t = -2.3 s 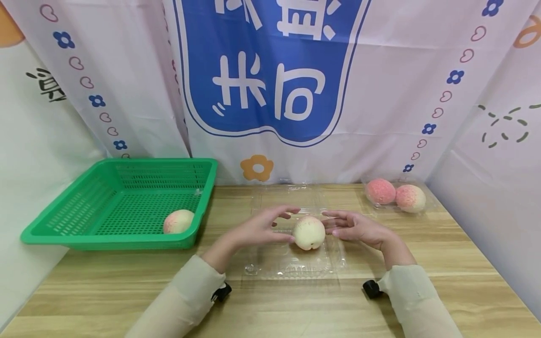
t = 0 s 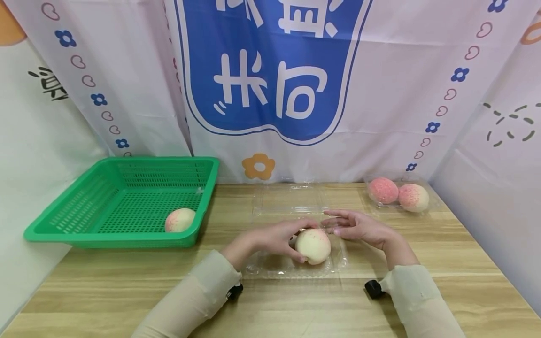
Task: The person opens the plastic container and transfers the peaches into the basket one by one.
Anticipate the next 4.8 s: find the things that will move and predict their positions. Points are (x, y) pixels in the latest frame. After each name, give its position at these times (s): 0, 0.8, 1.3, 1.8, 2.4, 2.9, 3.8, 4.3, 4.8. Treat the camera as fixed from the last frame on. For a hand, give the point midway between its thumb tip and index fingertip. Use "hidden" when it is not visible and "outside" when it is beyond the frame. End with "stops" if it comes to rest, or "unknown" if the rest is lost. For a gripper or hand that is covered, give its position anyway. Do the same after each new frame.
pale yellow-pink peach: (313, 246) (311, 253) (310, 259) (306, 260) (302, 256) (288, 245) (210, 210) (182, 202) (157, 202)
clear plastic clamshell container: (294, 243) (294, 243) (294, 243) (293, 245) (294, 243) (299, 242) (332, 240) (349, 244) (361, 251)
left hand: (305, 243) (302, 248) (303, 255) (302, 261) (299, 257) (284, 245) (208, 211) (178, 202) (155, 203)
right hand: (321, 222) (321, 221) (321, 222) (320, 222) (321, 223) (323, 221) (356, 216) (370, 219) (383, 224)

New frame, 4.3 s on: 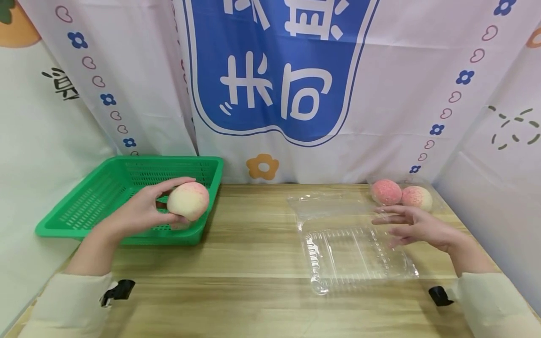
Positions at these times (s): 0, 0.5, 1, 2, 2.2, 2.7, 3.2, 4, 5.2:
pale yellow-pink peach: (188, 201) (165, 201) (158, 208) (154, 219) stops
clear plastic clamshell container: (352, 244) (364, 251) (373, 259) (384, 264) stops
left hand: (185, 201) (162, 201) (155, 206) (152, 216) (151, 218) (150, 220) (156, 204) (264, 170) (338, 195)
right hand: (373, 219) (386, 224) (392, 230) (403, 230) (405, 230) (421, 220) (428, 203) (434, 187) (431, 188)

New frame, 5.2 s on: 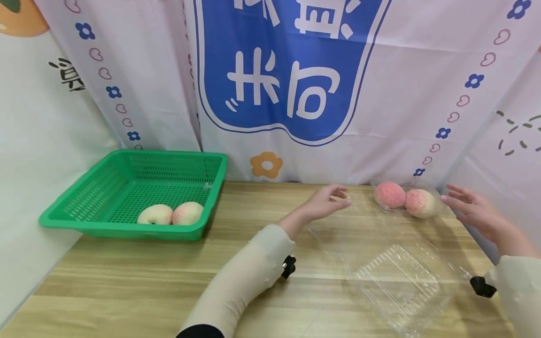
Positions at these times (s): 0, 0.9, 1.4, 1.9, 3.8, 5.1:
clear plastic container with two peaches: (406, 199) (405, 199) (406, 200) (406, 199) (387, 165) (307, 178)
left hand: (342, 195) (370, 198) (380, 199) (376, 201) (346, 170) (263, 184)
right hand: (436, 191) (430, 200) (428, 203) (426, 206) (411, 170) (332, 186)

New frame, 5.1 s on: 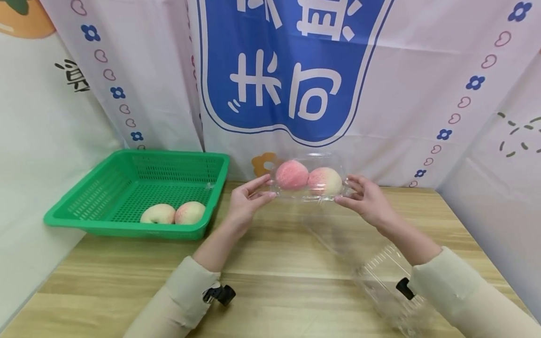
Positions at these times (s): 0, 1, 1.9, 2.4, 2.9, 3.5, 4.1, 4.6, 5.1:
clear plastic container with two peaches: (309, 178) (279, 220) (285, 228) (288, 225) stops
left hand: (265, 185) (233, 225) (241, 233) (245, 229) (245, 227) (246, 230) stops
right hand: (333, 186) (306, 230) (311, 238) (314, 237) (313, 228) (279, 211) (260, 228) (260, 230) (259, 224)

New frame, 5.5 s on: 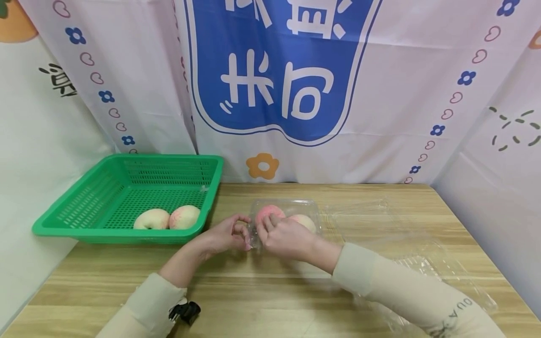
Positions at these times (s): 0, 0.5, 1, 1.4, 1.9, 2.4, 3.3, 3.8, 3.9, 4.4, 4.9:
right hand: (255, 229) (262, 229) (290, 225) (292, 229) (293, 230) (295, 229) (297, 231) (297, 227) (297, 226) (298, 216) (301, 202)

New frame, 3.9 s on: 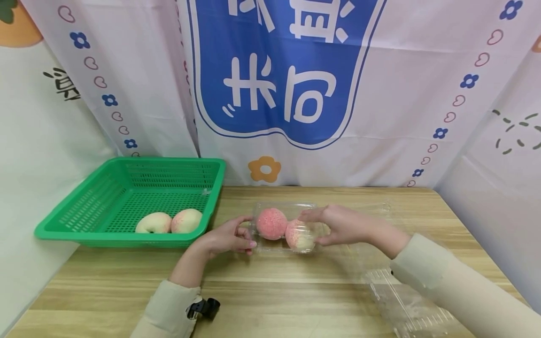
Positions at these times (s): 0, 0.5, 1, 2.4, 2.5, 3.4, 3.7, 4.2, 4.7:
right hand: (300, 229) (301, 219) (304, 205) (303, 168) (303, 168) (305, 176) stops

